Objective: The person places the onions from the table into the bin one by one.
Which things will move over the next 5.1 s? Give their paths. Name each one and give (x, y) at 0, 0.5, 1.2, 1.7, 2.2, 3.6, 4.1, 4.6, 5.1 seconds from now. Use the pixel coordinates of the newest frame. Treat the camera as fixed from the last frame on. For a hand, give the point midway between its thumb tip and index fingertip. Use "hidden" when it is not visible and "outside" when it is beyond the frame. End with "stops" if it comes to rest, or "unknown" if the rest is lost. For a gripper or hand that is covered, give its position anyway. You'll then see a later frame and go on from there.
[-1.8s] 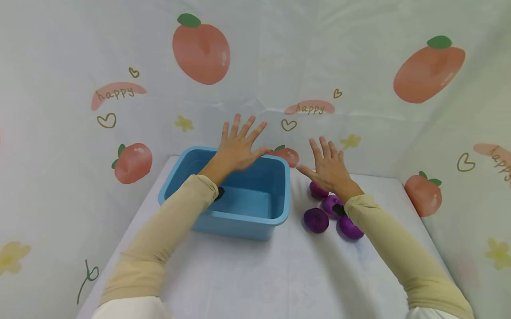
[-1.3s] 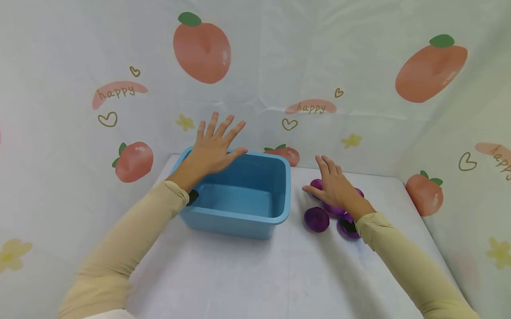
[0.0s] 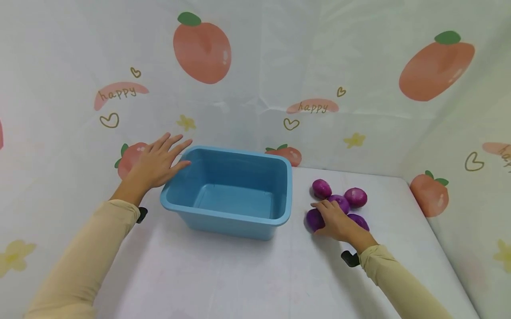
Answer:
purple onion: (318, 220) (316, 219) (316, 207) (314, 180) (279, 158) (203, 170) (208, 183) (208, 183) (212, 195)
right hand: (312, 220) (311, 221) (313, 207) (310, 180) (276, 154) (197, 168) (201, 182) stops

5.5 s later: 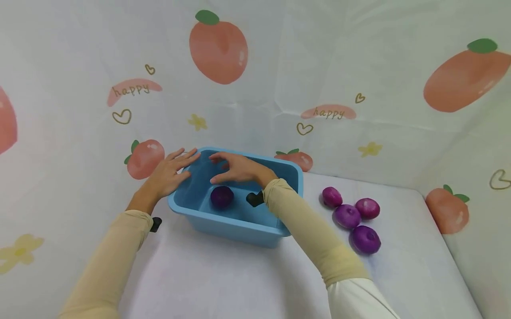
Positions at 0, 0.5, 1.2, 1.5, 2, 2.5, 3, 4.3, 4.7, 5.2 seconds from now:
magenta onion: (332, 197) (332, 197) (332, 197) (332, 197) (332, 196) (333, 191) (333, 171) (240, 166) (217, 179) (206, 187)
right hand: (208, 169) (264, 153) (332, 175) (333, 185) (329, 193) (330, 190) (328, 171) (237, 166) (214, 177) (203, 187)

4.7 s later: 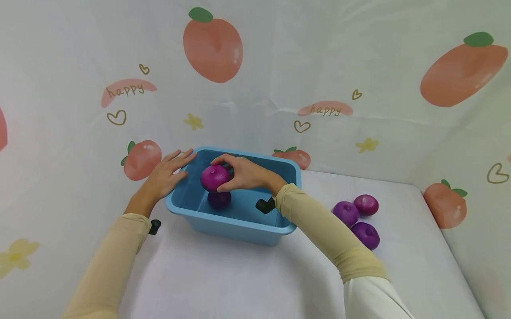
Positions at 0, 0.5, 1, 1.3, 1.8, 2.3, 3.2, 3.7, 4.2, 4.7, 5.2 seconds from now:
magenta onion: (215, 179) (203, 187) (208, 198) (209, 204) stops
right hand: (211, 177) (200, 187) (205, 197) (206, 204) (205, 205) (205, 203) (244, 163) (316, 166) (338, 195) (340, 208) (332, 212)

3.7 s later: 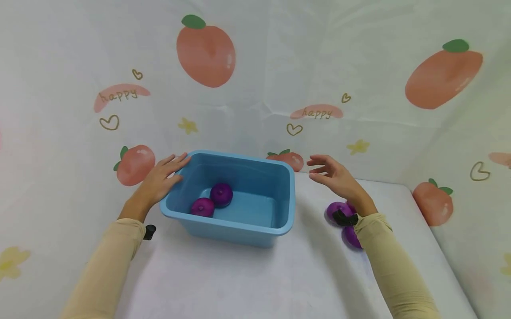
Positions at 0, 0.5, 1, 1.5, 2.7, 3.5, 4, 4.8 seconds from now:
light purple onion: (339, 214) (339, 214) (339, 213) (330, 213) (320, 163) (246, 157) (220, 166) (220, 191)
right hand: (309, 167) (331, 196) (332, 208) (325, 212) (318, 159) (242, 155) (218, 163) (215, 188)

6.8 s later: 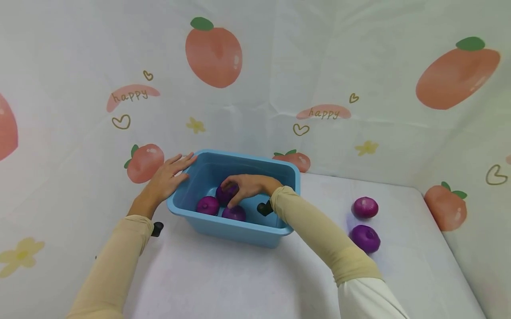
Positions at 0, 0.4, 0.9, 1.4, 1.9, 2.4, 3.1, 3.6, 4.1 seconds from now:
magenta onion: (365, 208) (365, 208) (365, 208) (365, 208) (365, 208) (365, 208) (363, 208) (356, 195) (337, 184)
right hand: (222, 198) (225, 180) (268, 156) (323, 158) (353, 174) (358, 193) (358, 206) (348, 194) (332, 180)

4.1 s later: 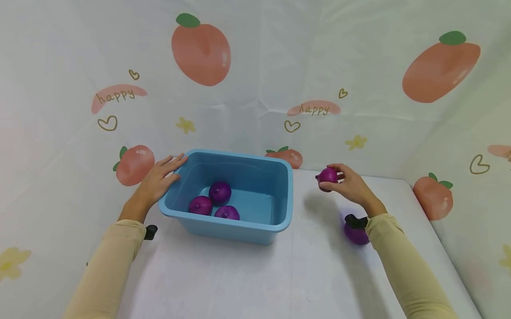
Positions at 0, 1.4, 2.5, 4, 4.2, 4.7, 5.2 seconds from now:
magenta onion: (328, 179) (253, 161) (219, 175) (246, 199) stops
right hand: (324, 176) (248, 159) (212, 174) (228, 191) (228, 191) (222, 178) (257, 166)

